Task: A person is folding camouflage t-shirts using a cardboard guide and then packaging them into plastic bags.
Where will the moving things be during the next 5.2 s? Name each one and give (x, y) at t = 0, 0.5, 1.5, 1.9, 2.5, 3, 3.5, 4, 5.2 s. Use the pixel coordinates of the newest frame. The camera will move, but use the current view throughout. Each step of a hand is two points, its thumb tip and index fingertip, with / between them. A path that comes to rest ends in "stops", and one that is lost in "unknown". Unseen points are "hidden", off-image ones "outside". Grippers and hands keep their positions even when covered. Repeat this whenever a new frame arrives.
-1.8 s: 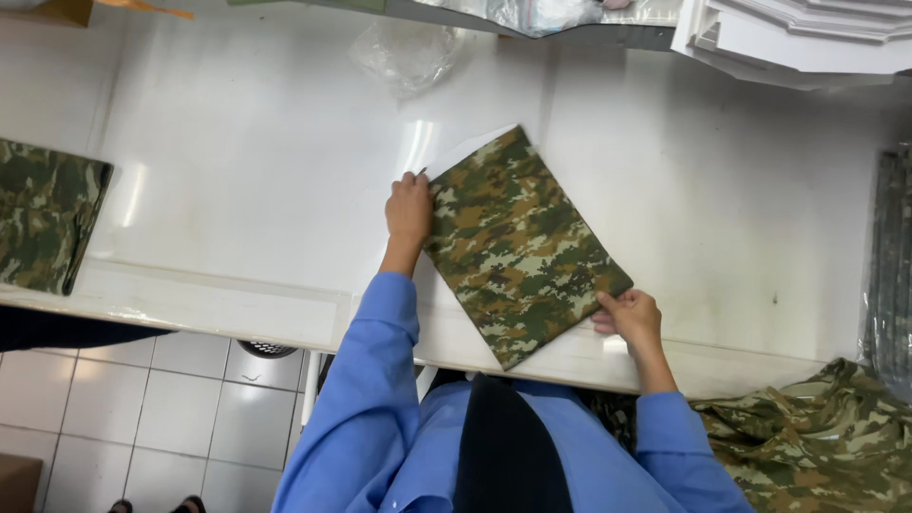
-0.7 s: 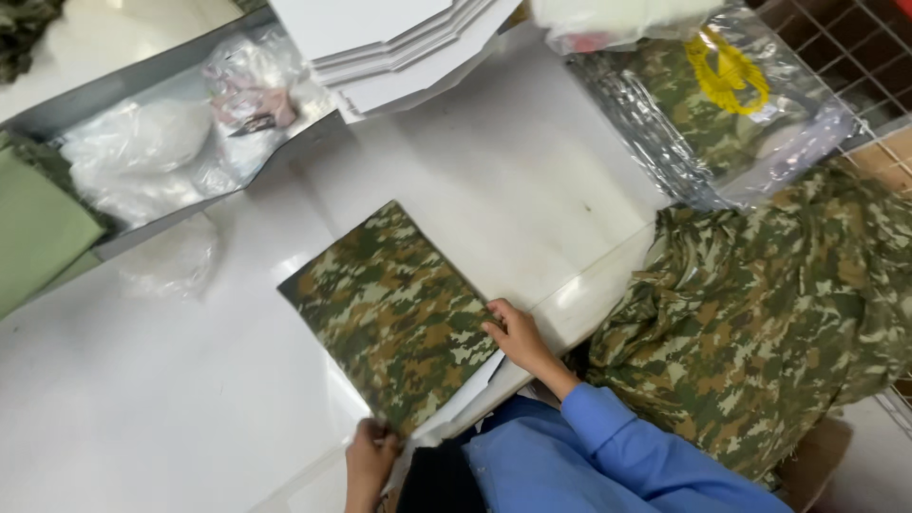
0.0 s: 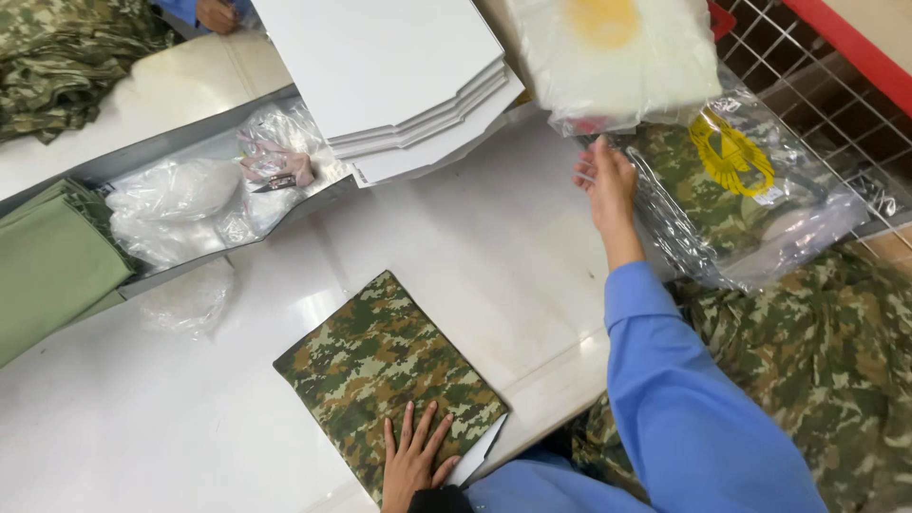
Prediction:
clear plastic bag with yellow emblem: (613, 43) (602, 13) (523, 296) (417, 368) (382, 327) (399, 320) (412, 344) (388, 350) (355, 362)
left hand: (464, 464)/(454, 419) (452, 429)/(434, 396) (422, 383)/(430, 364) (350, 399)/(349, 401) (371, 424)/(396, 410) (429, 427)/(429, 426) (489, 445)/(481, 434) (409, 383)/(411, 389) (432, 451)/(417, 432)
right hand: (598, 153)/(584, 162) (553, 107)/(570, 82) (445, 323)/(450, 325) (480, 324)/(495, 291) (404, 438)/(396, 416) (476, 415)/(478, 419) (515, 392)/(514, 387) (472, 394)/(483, 400) (424, 422)/(408, 402)

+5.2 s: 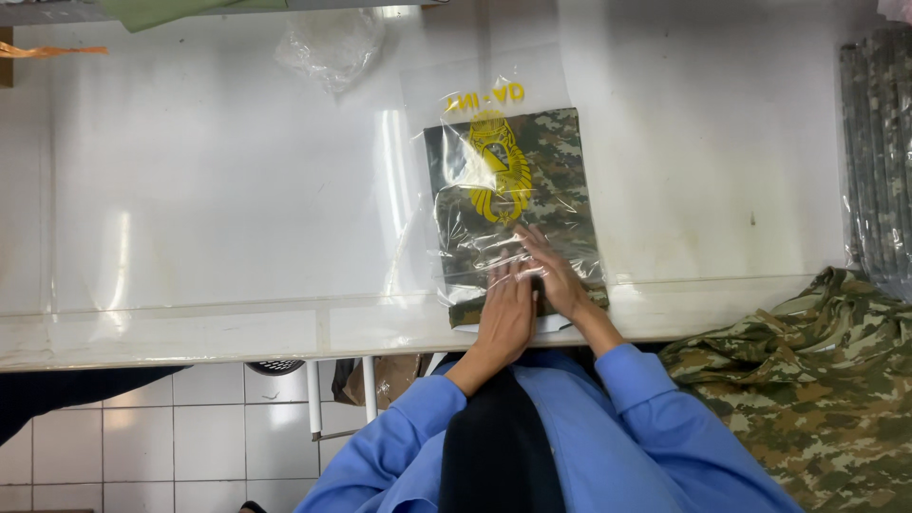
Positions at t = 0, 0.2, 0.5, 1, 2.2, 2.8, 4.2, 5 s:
folded camouflage t-shirt with cardboard insert: (516, 217) (516, 217) (516, 217) (516, 217) (537, 233) (522, 232) (491, 240) (468, 187)
clear plastic bag with yellow emblem: (499, 174) (507, 168) (487, 172) (446, 66) (475, 88) (497, 89) (490, 232) (474, 196)
left hand: (535, 294)/(528, 271) (505, 297)/(482, 267) (498, 280)/(479, 251) (467, 181)/(446, 146) (549, 149)/(558, 119) (603, 136)/(602, 137) (430, 378)/(426, 382) (395, 257)/(431, 267)
right hand: (528, 267)/(516, 243) (549, 277)/(546, 246) (571, 261)/(563, 226) (525, 152)/(522, 117) (601, 180)/(630, 165) (586, 156)/(580, 163) (586, 361)/(593, 366) (478, 345)/(470, 326)

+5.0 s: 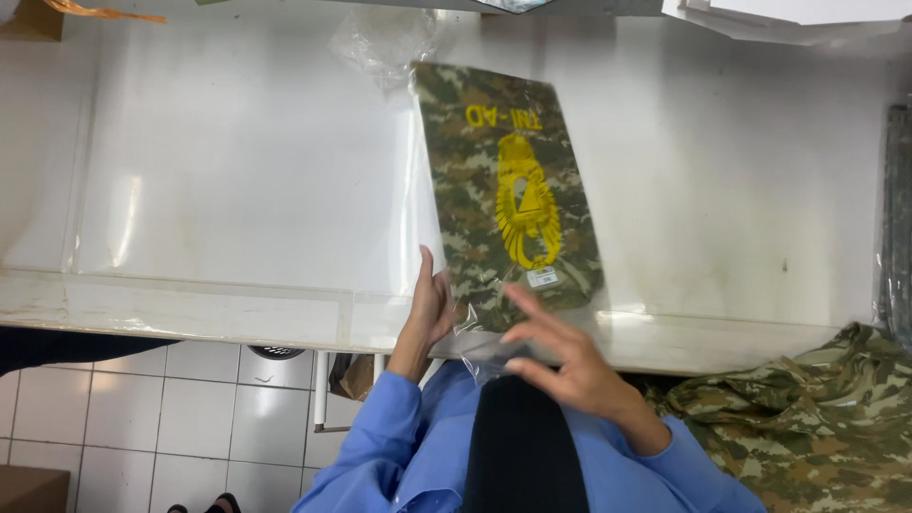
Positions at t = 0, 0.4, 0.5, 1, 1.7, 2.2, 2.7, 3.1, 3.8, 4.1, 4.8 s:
folded camouflage t-shirt with cardboard insert: (510, 197) (490, 196) (500, 188) (533, 210) outside outside outside stops
clear plastic bag with yellow emblem: (516, 207) (495, 210) (505, 202) (536, 219) outside outside outside stops
left hand: (433, 257)/(463, 271) (473, 299)/(443, 273) (483, 300)/(455, 270) (542, 337)/(525, 312) (627, 311)/(623, 302) (618, 304)/(611, 290) (630, 302)/(625, 291) (612, 309)/(610, 303) (776, 491)/(773, 452) (712, 506)/(698, 501) (808, 512)/(793, 502)
right hand: (518, 355)/(512, 335) (602, 285)/(608, 275) (608, 283)/(611, 275) (587, 293)/(597, 291) outside outside outside (861, 412)/(852, 426) (838, 428)/(810, 443) outside outside

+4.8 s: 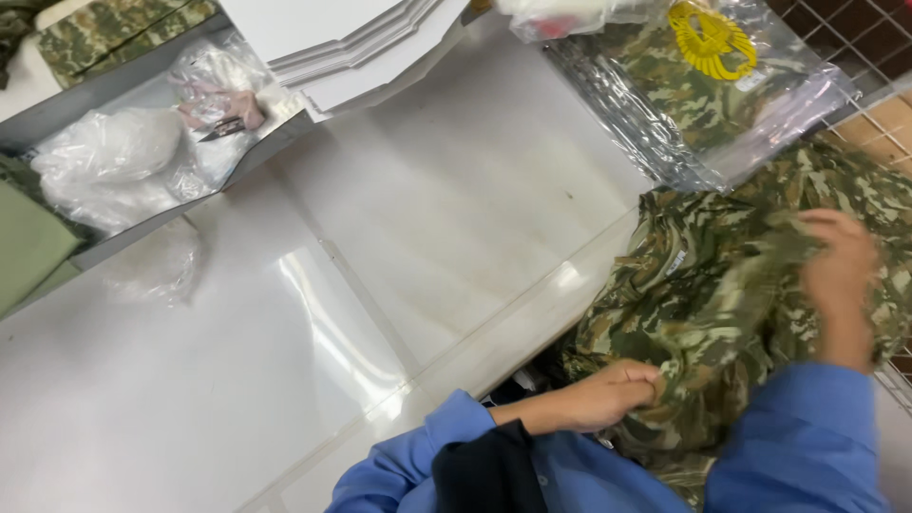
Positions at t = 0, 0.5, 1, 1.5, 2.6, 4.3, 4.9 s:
camouflage t-shirt: (734, 321) (628, 281) (490, 230) (392, 289) (391, 268) (376, 308) (376, 308)
white cardboard folding guide: (314, 17) (314, 17) (314, 17) (314, 17) (314, 17) outside (298, 149)

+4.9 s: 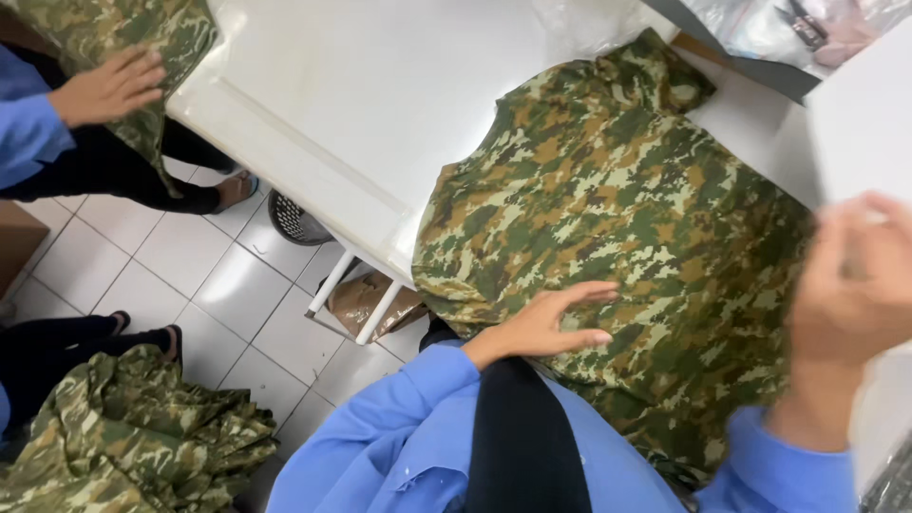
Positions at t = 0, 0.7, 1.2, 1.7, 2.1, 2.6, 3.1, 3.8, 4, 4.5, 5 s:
camouflage t-shirt: (627, 264) (627, 264) (658, 269) (642, 269) (635, 272) (636, 268) (669, 276) (700, 256) (700, 257) (680, 270) (686, 266)
white cardboard folding guide: (841, 137) (588, 203) (576, 203) (560, 211) (554, 211) (549, 207) (593, 184) stops
left hand: (601, 342)/(613, 287) (499, 200)/(490, 186) (452, 197)/(449, 202) (437, 212)/(441, 215) (432, 213)/(433, 216) (432, 212)/(431, 213) (462, 207)/(459, 202) (484, 197)/(470, 210) (483, 195)/(472, 202) (464, 205)/(450, 212) (460, 209)/(444, 214)

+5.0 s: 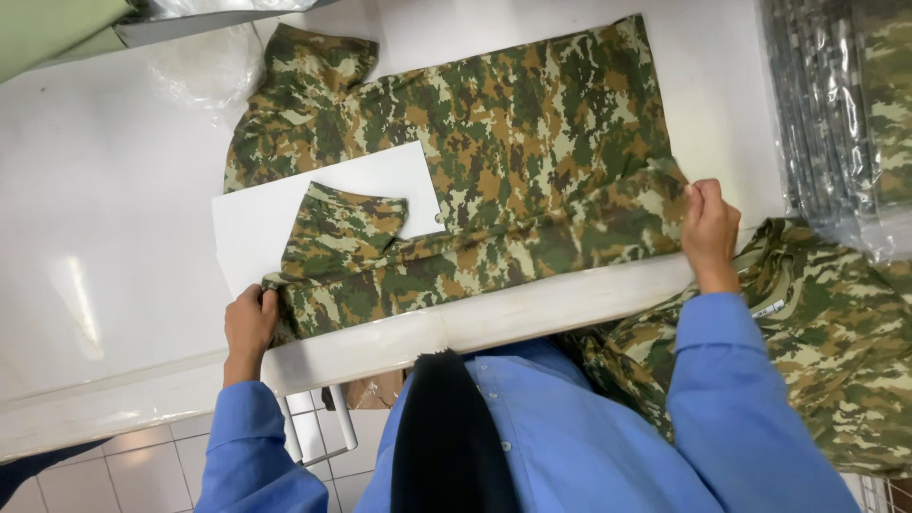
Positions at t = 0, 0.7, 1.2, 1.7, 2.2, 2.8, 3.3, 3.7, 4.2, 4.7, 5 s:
camouflage t-shirt: (463, 174) (468, 178) (451, 194) (450, 224) (429, 240) (424, 244) (412, 251) (387, 273) (402, 255) (410, 240) (412, 236)
left hand: (272, 304)/(270, 318) (292, 202)/(282, 209) (297, 78)/(283, 71) (273, 306)/(263, 295) (292, 293)/(298, 303) (300, 283)/(300, 289) (300, 284)/(302, 284) (295, 284)/(301, 285) (283, 280)/(294, 279) (285, 273)/(295, 272) (287, 269)/(294, 268)
right hand: (688, 197)/(689, 206) (661, 173)/(649, 172) (617, 73)/(622, 52) (615, 193)/(641, 167) (382, 239)/(377, 233) (324, 298)/(321, 280) (340, 281)/(327, 270) (323, 296)/(306, 280) (321, 277)/(312, 274) (323, 289)/(311, 276) (312, 298)/(302, 277)

